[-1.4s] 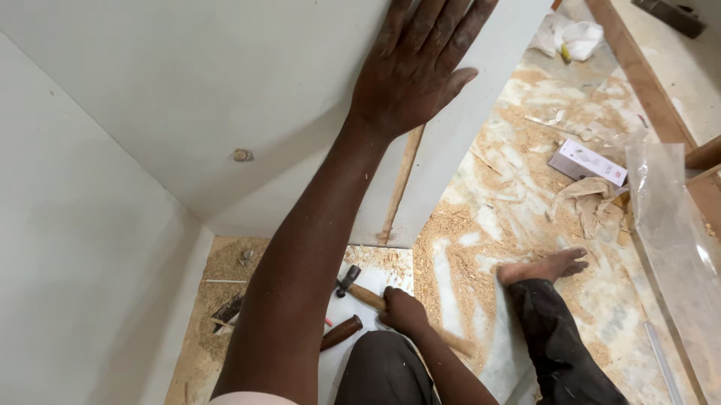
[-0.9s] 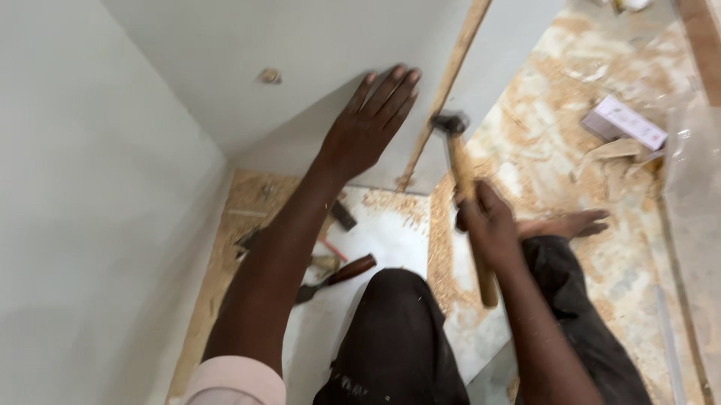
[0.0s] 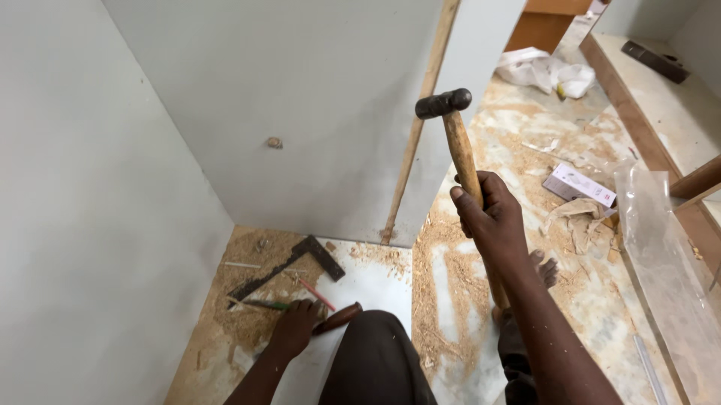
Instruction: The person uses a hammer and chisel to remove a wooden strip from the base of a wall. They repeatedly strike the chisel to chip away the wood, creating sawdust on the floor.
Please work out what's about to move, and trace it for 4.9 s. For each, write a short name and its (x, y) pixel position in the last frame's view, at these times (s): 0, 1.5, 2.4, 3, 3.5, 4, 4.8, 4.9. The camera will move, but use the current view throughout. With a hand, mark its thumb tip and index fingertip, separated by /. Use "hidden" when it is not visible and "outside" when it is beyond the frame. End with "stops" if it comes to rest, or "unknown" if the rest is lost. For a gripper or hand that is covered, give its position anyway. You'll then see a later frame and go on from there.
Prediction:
ball-peen hammer with wooden handle: (470, 180) (552, 144) (576, 164) (566, 158) (558, 156) (595, 151) (585, 163) (574, 168)
narrow green chisel with frayed wooden handle: (282, 306) (464, 61) (459, 81) (453, 76) (453, 72) (460, 72) (452, 89) (452, 89)
left hand: (309, 322)/(316, 305) (468, 83)/(473, 31) (460, 98)/(472, 58) (460, 90)/(464, 52) (461, 85)/(464, 68) (465, 80)/(463, 70) (456, 106)/(464, 71) (462, 101)/(465, 73)
right hand: (455, 192)/(457, 183) (518, 188)/(522, 191) (551, 213)/(585, 208) (549, 208)/(585, 205) (546, 194)/(582, 192) (562, 181)/(596, 193) (556, 205)/(595, 209) (548, 208)/(589, 209)

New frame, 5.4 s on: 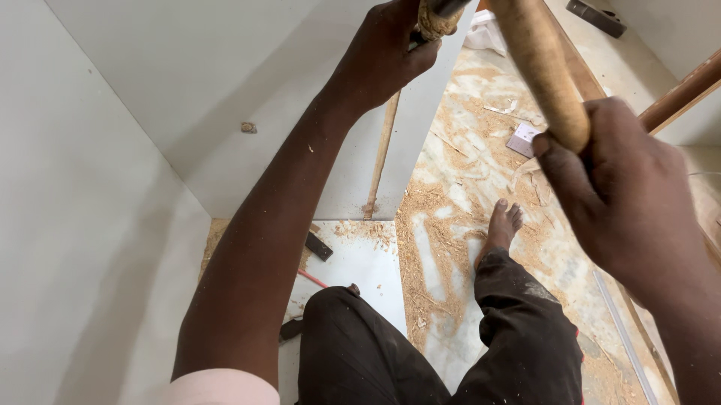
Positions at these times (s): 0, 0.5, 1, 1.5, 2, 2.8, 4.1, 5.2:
ball-peen hammer with wooden handle: (560, 101) (567, 96) (582, 84) (589, 85) (597, 92) (535, 108) (591, 103) (555, 129)
narrow green chisel with frayed wooden handle: (431, 25) (436, 17) (428, 11) (433, 16) (427, 29) (426, 42) (423, 58) (428, 73)
left hand: (437, 39)/(441, 1) (436, 40)/(439, 8) (432, 31)/(440, 9) (432, 38)/(439, 8) (429, 59)/(439, 2) (428, 55)/outside (420, 79)/(431, 41) (423, 97)/(434, 53)
right hand: (543, 148)/(580, 147) (533, 140)/(566, 141) (553, 125)/(586, 133) (556, 123)/(595, 129) (562, 135)/(606, 137) (529, 142)/(566, 148) (558, 151)/(594, 158) (532, 178)/(560, 172)

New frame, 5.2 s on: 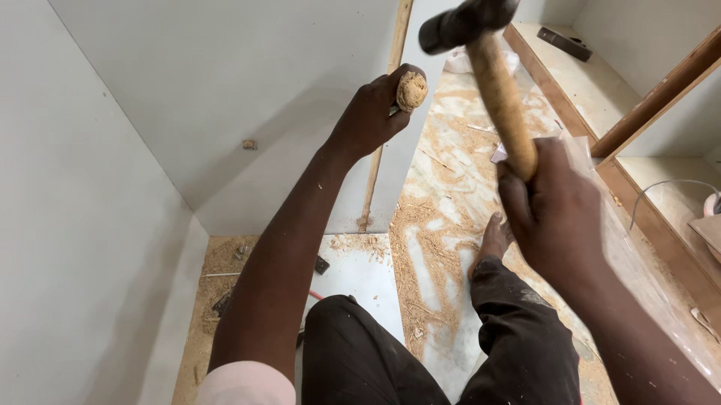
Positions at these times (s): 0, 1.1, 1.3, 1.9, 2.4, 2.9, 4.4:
ball-peen hammer with wooden handle: (513, 129) (489, 146) (473, 155) (462, 166) (465, 174) (474, 178) (444, 185)
narrow green chisel with frayed wooden handle: (409, 91) (402, 100) (399, 107) (389, 109) (392, 125) (389, 116) (389, 128)
left hand: (406, 111)/(413, 74) (404, 118)/(411, 77) (406, 116)/(412, 88) (398, 123)/(403, 97) (396, 133)/(399, 104) (396, 130)/(397, 108) (397, 138)/(398, 121)
right hand: (498, 171)/(521, 165) (486, 186)/(506, 179) (474, 190)/(492, 188) (462, 197)/(479, 195) (461, 209)/(479, 205) (464, 212)/(477, 217) (441, 213)/(453, 206)

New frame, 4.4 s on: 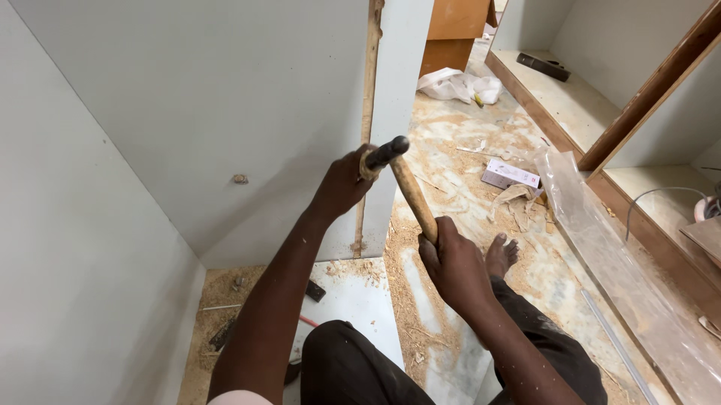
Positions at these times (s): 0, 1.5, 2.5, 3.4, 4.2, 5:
ball-peen hammer with wooden handle: (422, 214) (414, 227) (443, 244) (439, 217) (441, 206) (441, 202)
narrow green chisel with frayed wooden handle: (368, 164) (368, 189) (361, 189) (353, 175) (355, 170) (355, 168)
left hand: (377, 173)/(376, 157) (376, 187)/(373, 173) (377, 209)/(378, 186) (374, 178)/(370, 164) (375, 173)/(369, 157) (375, 170)/(369, 153)
right hand: (422, 241)/(433, 233) (411, 251)/(424, 244) (428, 275)/(431, 265) (425, 249)/(428, 248) (427, 240)/(431, 233) (430, 239)/(432, 235)

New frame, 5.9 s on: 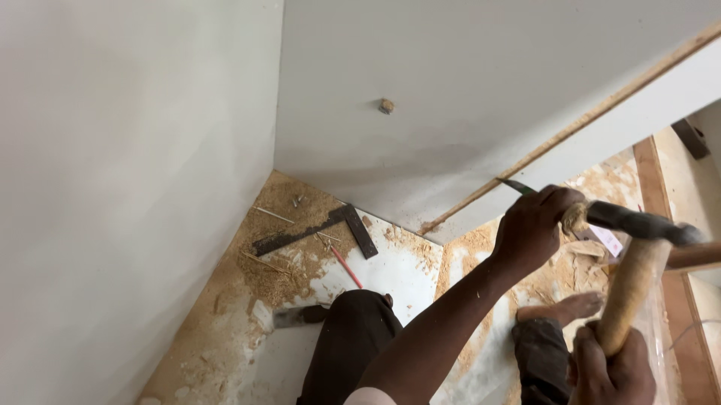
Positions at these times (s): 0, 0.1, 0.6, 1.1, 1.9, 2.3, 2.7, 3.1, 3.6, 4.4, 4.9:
ball-peen hammer with wooden handle: (623, 306) (642, 313) (626, 306) (609, 301) (595, 304) (576, 344) (557, 367) (543, 358) (577, 336) (576, 325) (605, 327)
narrow green chisel with frayed wooden handle: (537, 198) (538, 195) (538, 195) (537, 197) (533, 198) (493, 257) (491, 258) (506, 230) (504, 216) stops
left hand: (562, 208)/(580, 193) (561, 211)/(579, 196) (561, 210)/(579, 197) (557, 211)/(579, 199) (552, 212)/(571, 200) (503, 271)/(519, 265) (493, 285)/(511, 272) (510, 259)/(526, 244) (517, 236)/(527, 224) (512, 232)/(525, 220) (508, 230)/(524, 217)
right hand: (584, 335)/(588, 339) (584, 331)/(589, 336) (584, 335)/(588, 335) (576, 333)/(580, 330) (567, 335)/(569, 315) (543, 371)/(545, 359) (535, 392)/(528, 379) (518, 381)/(517, 372) (540, 358)/(544, 357) (541, 343)/(549, 340) (550, 343)/(555, 334)

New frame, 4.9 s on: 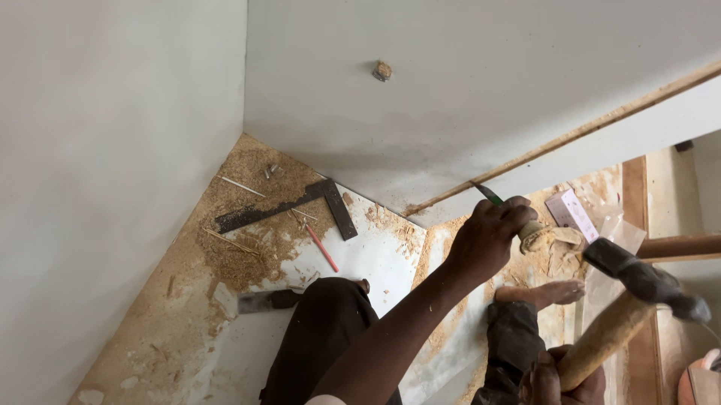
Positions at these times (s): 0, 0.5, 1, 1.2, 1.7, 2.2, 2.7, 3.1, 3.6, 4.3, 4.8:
ball-peen hammer with wooden handle: (599, 343) (555, 320) (605, 352) (599, 358) (553, 325) (554, 340) (608, 364) (574, 352) (505, 315) (495, 363) (484, 352)
narrow green chisel with frayed wooden handle: (505, 208) (490, 210) (494, 206) (496, 207) (496, 208) (483, 218) (495, 217) (493, 216) (461, 222) (568, 197) (704, 192)
left hand: (510, 226)/(531, 215) (502, 229)/(521, 219) (503, 227)/(518, 217) (506, 231)/(521, 220) (508, 229)/(523, 221) (497, 228)/(507, 222) (503, 239)/(520, 231) (502, 233)/(516, 226) (473, 236)/(488, 231) (587, 227)/(596, 202) (708, 224)/outside
right hand: (537, 353)/(544, 344) (526, 355)/(536, 350) (544, 366)/(550, 367) (530, 363)/(539, 361) (517, 353)/(528, 347) (519, 355)/(526, 353) (534, 364)/(543, 368) (518, 355)/(524, 349) (478, 347)/(487, 336) (470, 392)/(472, 379) (468, 384)/(470, 373)

